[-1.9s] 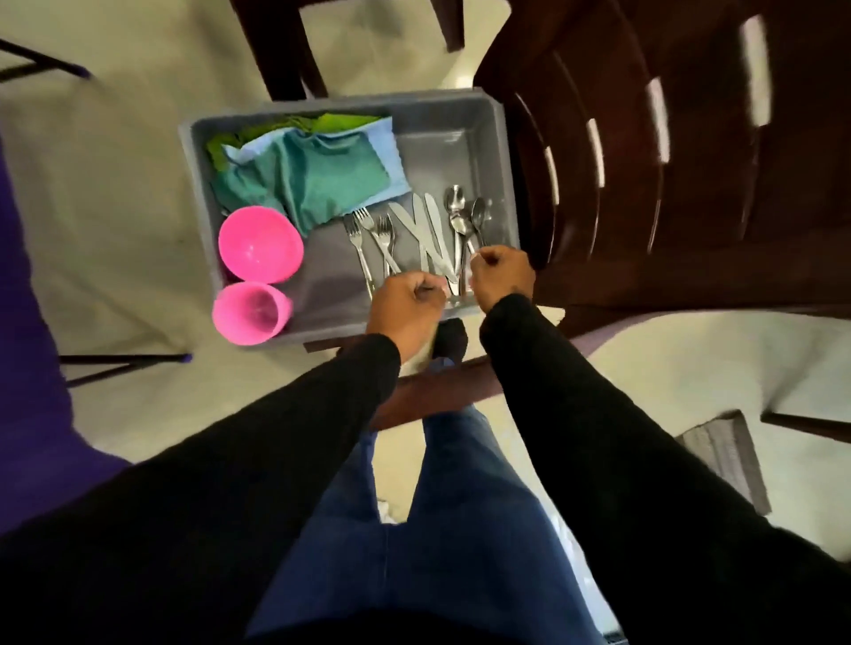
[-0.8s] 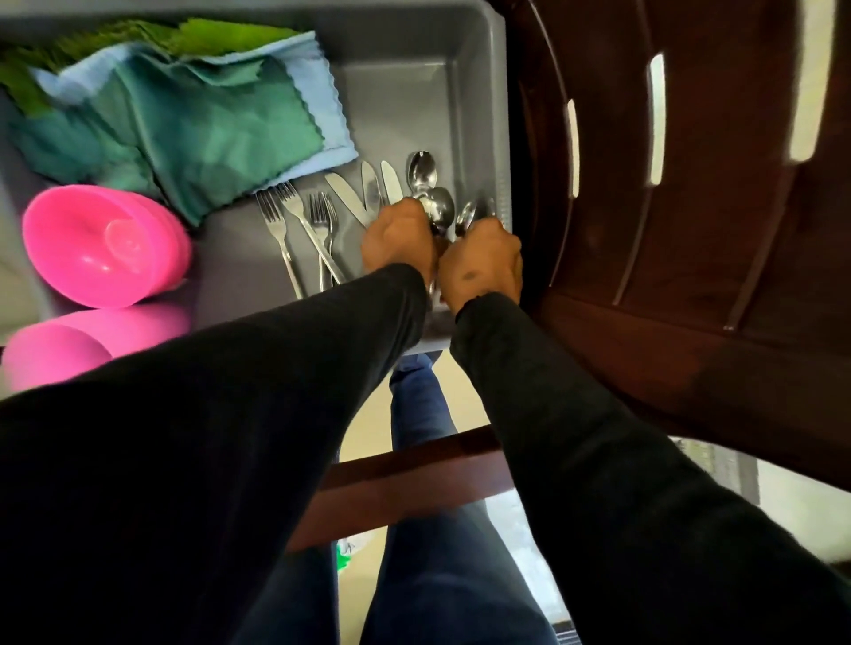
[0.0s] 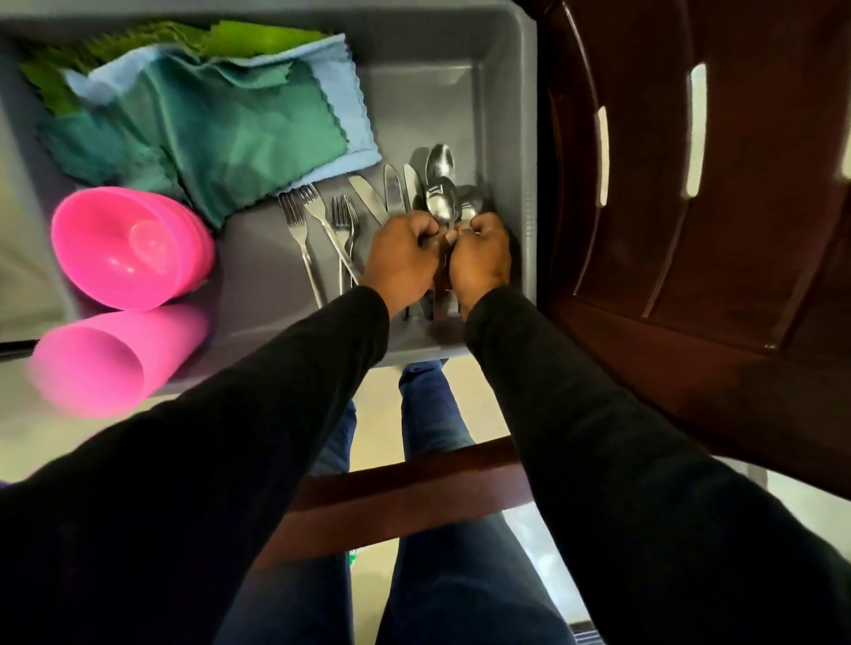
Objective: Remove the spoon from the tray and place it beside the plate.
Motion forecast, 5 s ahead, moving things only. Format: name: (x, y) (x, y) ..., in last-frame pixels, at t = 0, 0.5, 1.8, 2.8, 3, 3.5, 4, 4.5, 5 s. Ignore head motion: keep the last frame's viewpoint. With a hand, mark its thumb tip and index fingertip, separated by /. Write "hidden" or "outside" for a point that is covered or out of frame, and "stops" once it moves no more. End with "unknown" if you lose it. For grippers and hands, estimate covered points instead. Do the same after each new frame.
steel spoon: (440, 180) (384, 26) hidden hidden hidden outside outside outside outside
left hand: (440, 238)/(435, 255) (380, 154)/(390, 197) unknown
right hand: (452, 233)/(450, 229) (395, 140)/(376, 130) unknown

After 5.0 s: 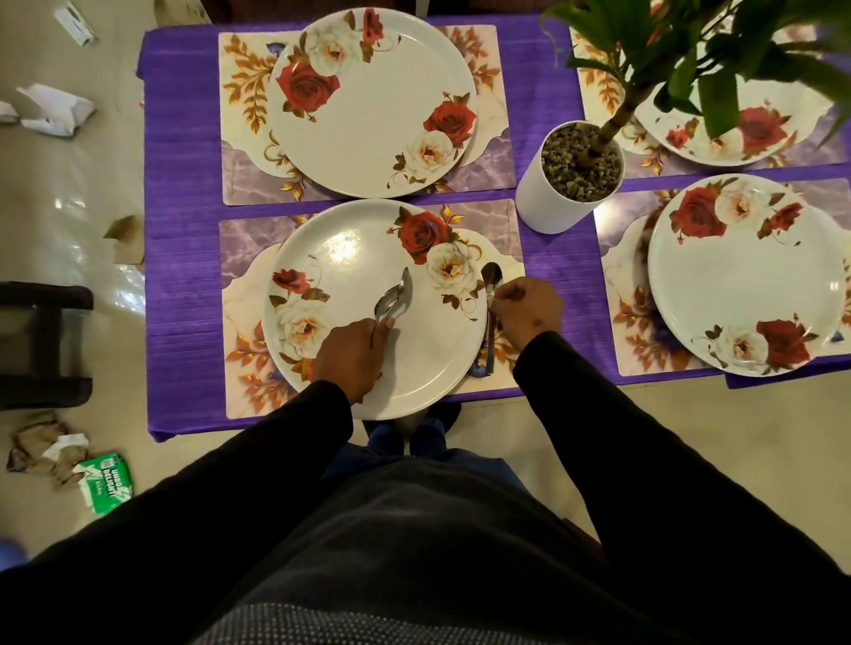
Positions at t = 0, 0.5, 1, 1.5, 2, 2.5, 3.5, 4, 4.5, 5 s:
steel spoon: (491, 311) (491, 313) (493, 314) (483, 309) (469, 300) stops
steel spoon: (398, 297) (394, 295) (362, 290) (362, 280) (406, 296) (408, 293) (343, 280) (238, 253) (223, 256) (228, 256)
left hand: (389, 315)/(379, 348) (384, 316)/(375, 352) (355, 312)/(353, 347) (355, 303)/(357, 348) (401, 319)/(390, 362) (392, 318)/(394, 348) (324, 311)/(330, 337) (274, 305)/(256, 305) (266, 300)/(247, 300) (269, 301)/(249, 298)
right hand: (497, 295)/(496, 293) (491, 301)/(502, 275) (492, 303)/(505, 276) (460, 283)/(460, 285) (408, 309)/(404, 310) (416, 308)/(411, 308) (466, 306)/(475, 301) (475, 309)/(495, 287) stops

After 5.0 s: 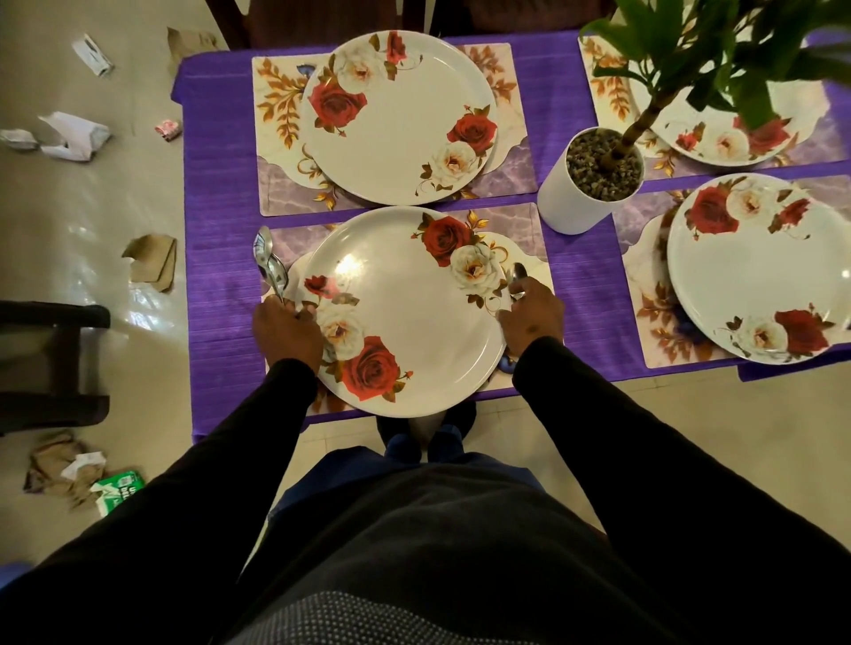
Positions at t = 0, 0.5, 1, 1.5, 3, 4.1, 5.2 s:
steel spoon: (520, 278) (520, 278) (532, 307) (526, 308) (517, 306) stops
steel spoon: (270, 263) (377, 272) (398, 292) (285, 277) (241, 282) (443, 296) (543, 304)
left hand: (308, 306)/(288, 303) (388, 313)/(371, 335) (406, 334)/(387, 351) (312, 326)/(289, 327) (303, 307)/(279, 315) (432, 304)/(432, 347) (556, 320)/(547, 351)
right hand: (500, 306)/(518, 282) (541, 297)/(549, 294) (522, 303)/(526, 302) (521, 302)/(525, 301) (513, 300)/(517, 299) (465, 273)/(455, 277) (550, 320)/(554, 324)

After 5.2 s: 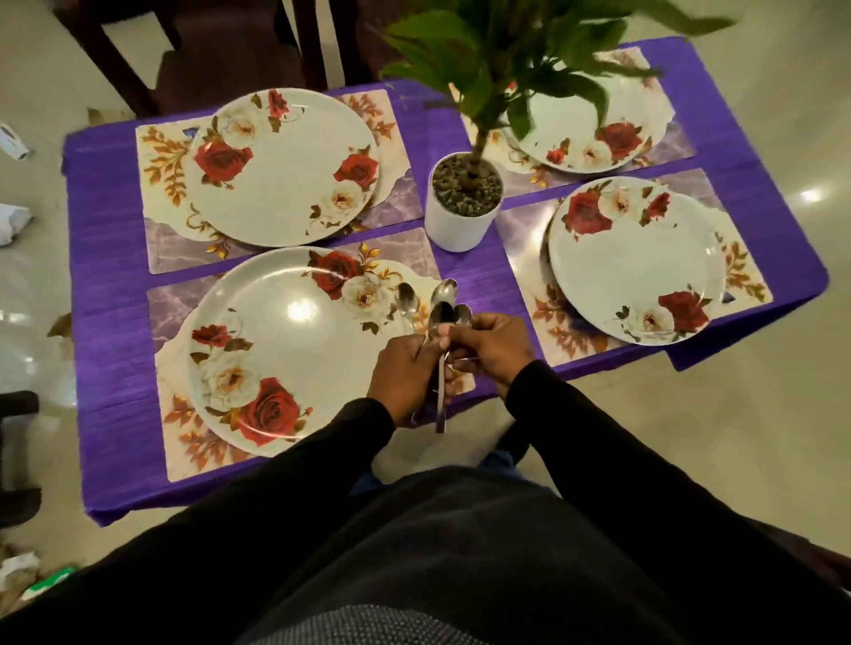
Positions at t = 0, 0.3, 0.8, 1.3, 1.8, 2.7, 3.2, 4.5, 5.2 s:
steel spoon: (441, 359) (559, 340) (646, 294) (718, 252) (684, 245) (693, 238) (692, 236) (685, 233) (694, 258)
steel spoon: hidden hidden (595, 268) (572, 265) (561, 264) (563, 258) (561, 256) (586, 245) (645, 266)
steel spoon: (433, 317) (566, 301) (590, 252) (565, 248) (554, 246) (556, 239) (554, 237) (580, 223) (642, 244)
white plate with rose pattern: (637, 261) (637, 261) (637, 261) (643, 262) (625, 267) (624, 266) (621, 265) (616, 265) (605, 267)
left hand: (446, 330)/(446, 362) (582, 319)/(589, 340) (595, 277)/(608, 290) (573, 272)/(581, 284) (564, 269)/(574, 279) (565, 263)/(574, 276) (562, 261)/(571, 273) (587, 248)/(591, 260) (643, 269)/(654, 284)
right hand: (443, 331)/(449, 335) (578, 322)/(575, 323) (670, 263)/(660, 273) (726, 233)/(731, 238) (700, 232)/(710, 235) (706, 224)/(717, 226) (707, 222)/(715, 224) (701, 219)/(697, 222) (715, 228)/(714, 229)

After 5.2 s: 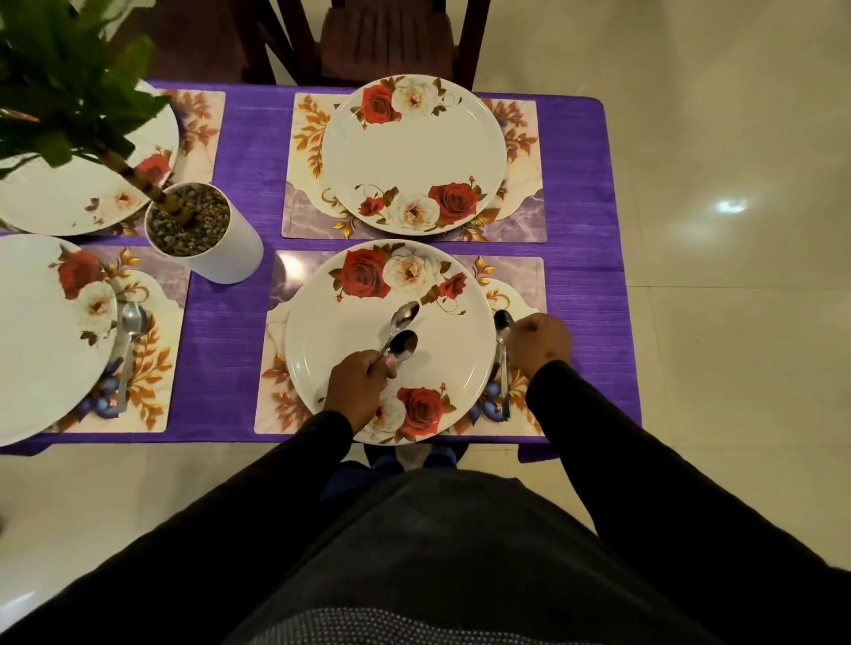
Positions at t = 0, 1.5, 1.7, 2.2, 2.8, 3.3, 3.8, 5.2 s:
steel spoon: (390, 355) (396, 358) (400, 357) (518, 318) (745, 289) (797, 108) outside (444, 30)
steel spoon: (395, 330) (402, 334) (405, 332) (511, 301) (712, 277) (761, 113) outside (458, 59)
left hand: (386, 357)/(392, 378) (390, 359)/(394, 380) (397, 360)/(406, 379) (512, 329)/(516, 359) (701, 301)/(722, 328) (757, 130)/(771, 131) outside (466, 50)/(471, 43)
right hand: (513, 332)/(511, 332) (487, 337)/(495, 347) (491, 320)/(498, 337) (520, 318)/(518, 320) (756, 269)/(740, 271) (795, 86)/(785, 88) outside (444, 36)/(440, 47)

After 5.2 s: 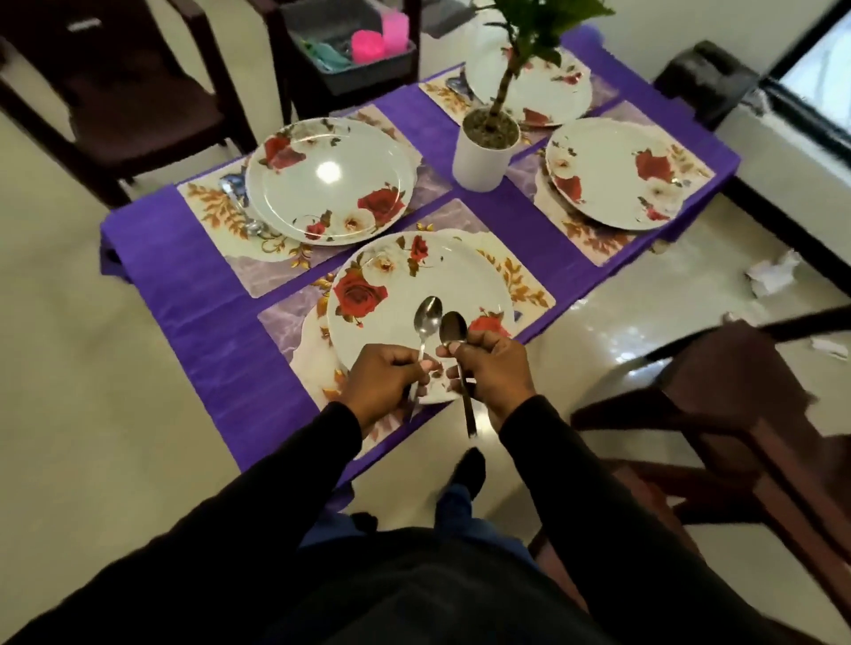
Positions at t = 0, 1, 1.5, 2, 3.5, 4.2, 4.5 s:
steel spoon: (461, 366) (485, 264) (470, 256) (469, 261) (487, 250) (492, 272) (492, 274)
steel spoon: (423, 339) (308, 315) (295, 322) (287, 328) (396, 277) (425, 290) (426, 291)
left hand: (427, 363)/(430, 378) (341, 332)/(322, 335) (334, 337)/(314, 343) (326, 340)/(309, 346) (399, 294)/(415, 308) (426, 305)/(442, 311) (425, 305)/(440, 312)
right hand: (454, 351)/(449, 343) (483, 264)/(481, 265) (471, 254)/(470, 258) (470, 258)/(466, 265) (478, 236)/(477, 245) (486, 258)/(485, 255) (485, 257)/(486, 253)

